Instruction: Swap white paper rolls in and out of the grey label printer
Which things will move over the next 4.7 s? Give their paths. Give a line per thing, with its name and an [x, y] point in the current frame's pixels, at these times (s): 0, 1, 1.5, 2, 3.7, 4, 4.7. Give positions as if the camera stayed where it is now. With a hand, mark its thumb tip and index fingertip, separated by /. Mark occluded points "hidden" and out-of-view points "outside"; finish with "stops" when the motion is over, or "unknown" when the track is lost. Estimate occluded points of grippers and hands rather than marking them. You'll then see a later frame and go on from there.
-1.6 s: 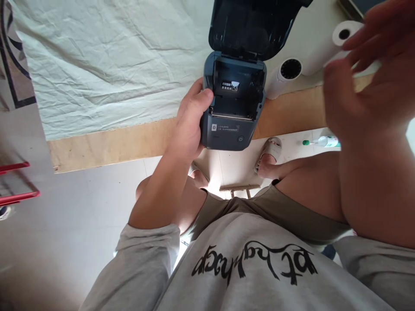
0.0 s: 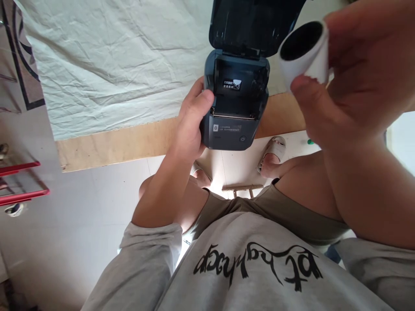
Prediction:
grey label printer: [235, 97] [231, 98] [240, 100] [240, 104] [236, 97] [236, 103] [236, 102]
white paper roll with wide core: [305, 59] [231, 106] [242, 108] hidden [239, 97] [241, 104] [353, 64]
left hand: [213, 85]/[232, 81] [214, 100]/[221, 62] [236, 124]/[227, 61] [220, 104]/[230, 66] [209, 78]/[224, 94] [221, 87]/[237, 95] [216, 83]/[232, 96]
right hand: [288, 99]/[310, 33] [239, 129]/[235, 122] unknown

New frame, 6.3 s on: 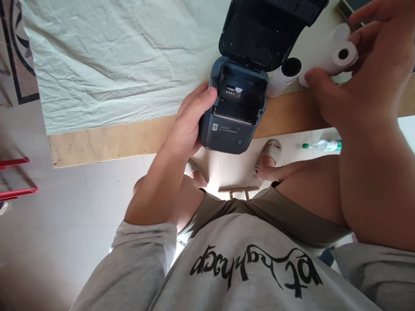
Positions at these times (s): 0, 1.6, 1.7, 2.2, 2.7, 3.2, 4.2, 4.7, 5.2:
white paper roll with narrow core: [329, 62] [253, 89] [250, 80] [233, 105] [236, 109] hidden hidden hidden hidden
left hand: [214, 79]/[237, 89] [222, 108]/[219, 70] [224, 108]/[220, 68] [212, 101]/[222, 67] [231, 128]/[222, 58] [229, 130]/[216, 57] [215, 103]/[223, 73] [203, 93]/[224, 78] [207, 95]/[215, 100]
right hand: [312, 86]/[344, 23] [254, 118]/[257, 57] [254, 101]/[251, 65] [242, 122]/[240, 118] unknown

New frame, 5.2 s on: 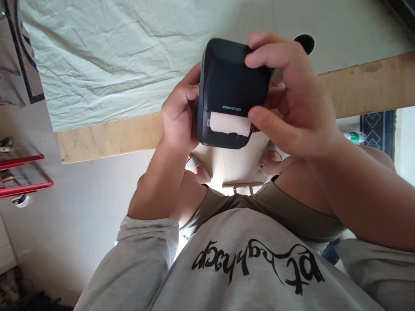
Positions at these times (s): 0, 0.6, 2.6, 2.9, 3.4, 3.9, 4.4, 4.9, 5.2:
grey label printer: [232, 93] [240, 89] [236, 94] [236, 94] [234, 97] [231, 99] [227, 96] [233, 95] [236, 97]
white paper roll with wide core: [302, 47] [302, 47] [302, 47] [299, 50] [297, 60] [255, 73] [226, 88] [235, 101] hidden
white paper roll with narrow core: hidden [232, 96] [361, 12] stops
left hand: [205, 84]/[213, 89] [209, 70]/[229, 73] [212, 74]/[230, 73] [214, 75]/[233, 71] [211, 77]/[228, 70] [223, 97]/[226, 60] [203, 86]/[223, 63] [227, 124]/[220, 45] [227, 121]/[217, 46]

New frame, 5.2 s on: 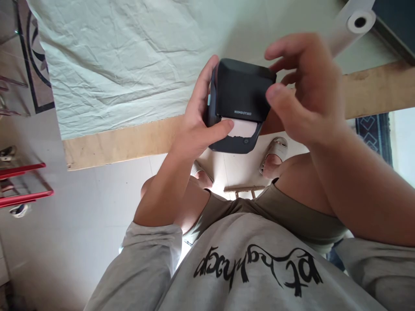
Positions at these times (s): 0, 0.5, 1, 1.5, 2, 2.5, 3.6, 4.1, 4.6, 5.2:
grey label printer: [240, 105] [238, 106] [242, 101] [242, 96] [245, 87] [238, 83] [239, 76] [232, 75] [237, 71] [236, 72]
white paper roll with wide core: hidden hidden hidden hidden hidden hidden hidden hidden [240, 70] [282, 26]
left hand: [232, 126]/[221, 61] [227, 102]/[227, 72] [232, 97]/[233, 75] [236, 101]/[237, 77] [235, 92]/[240, 62] [225, 99]/[221, 49] [206, 76]/[219, 37] [201, 78]/[211, 47] [220, 75]/[226, 42] [218, 76]/[219, 47]
right hand: [273, 90]/[268, 54] [246, 114]/[249, 65] [290, 83]/[270, 61] unknown

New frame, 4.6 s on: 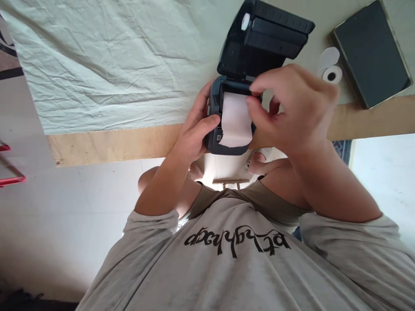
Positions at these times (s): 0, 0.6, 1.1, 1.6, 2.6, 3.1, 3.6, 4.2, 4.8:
white paper roll with wide core: [236, 114] [267, 109] [280, 102] [275, 97] stops
white paper roll with narrow core: [329, 75] [329, 75] [329, 75] [329, 75] [321, 80] [324, 79] [307, 91] [233, 110] [236, 121]
left hand: [220, 115]/[227, 82] [218, 113]/[220, 84] [214, 112]/[216, 87] [215, 114]/[216, 87] [216, 113]/[218, 90] [215, 112]/[218, 90] [217, 114]/[219, 87] [214, 120]/[221, 86] [231, 145]/[210, 76]
right hand: [259, 102]/[256, 93] [274, 119]/[275, 84] [262, 115]/[275, 96] [315, 94]/[348, 55] [310, 97]/[344, 46] [312, 97]/[328, 58] [288, 115]/[312, 76] [244, 124]/[243, 123] [279, 89]/[303, 24]

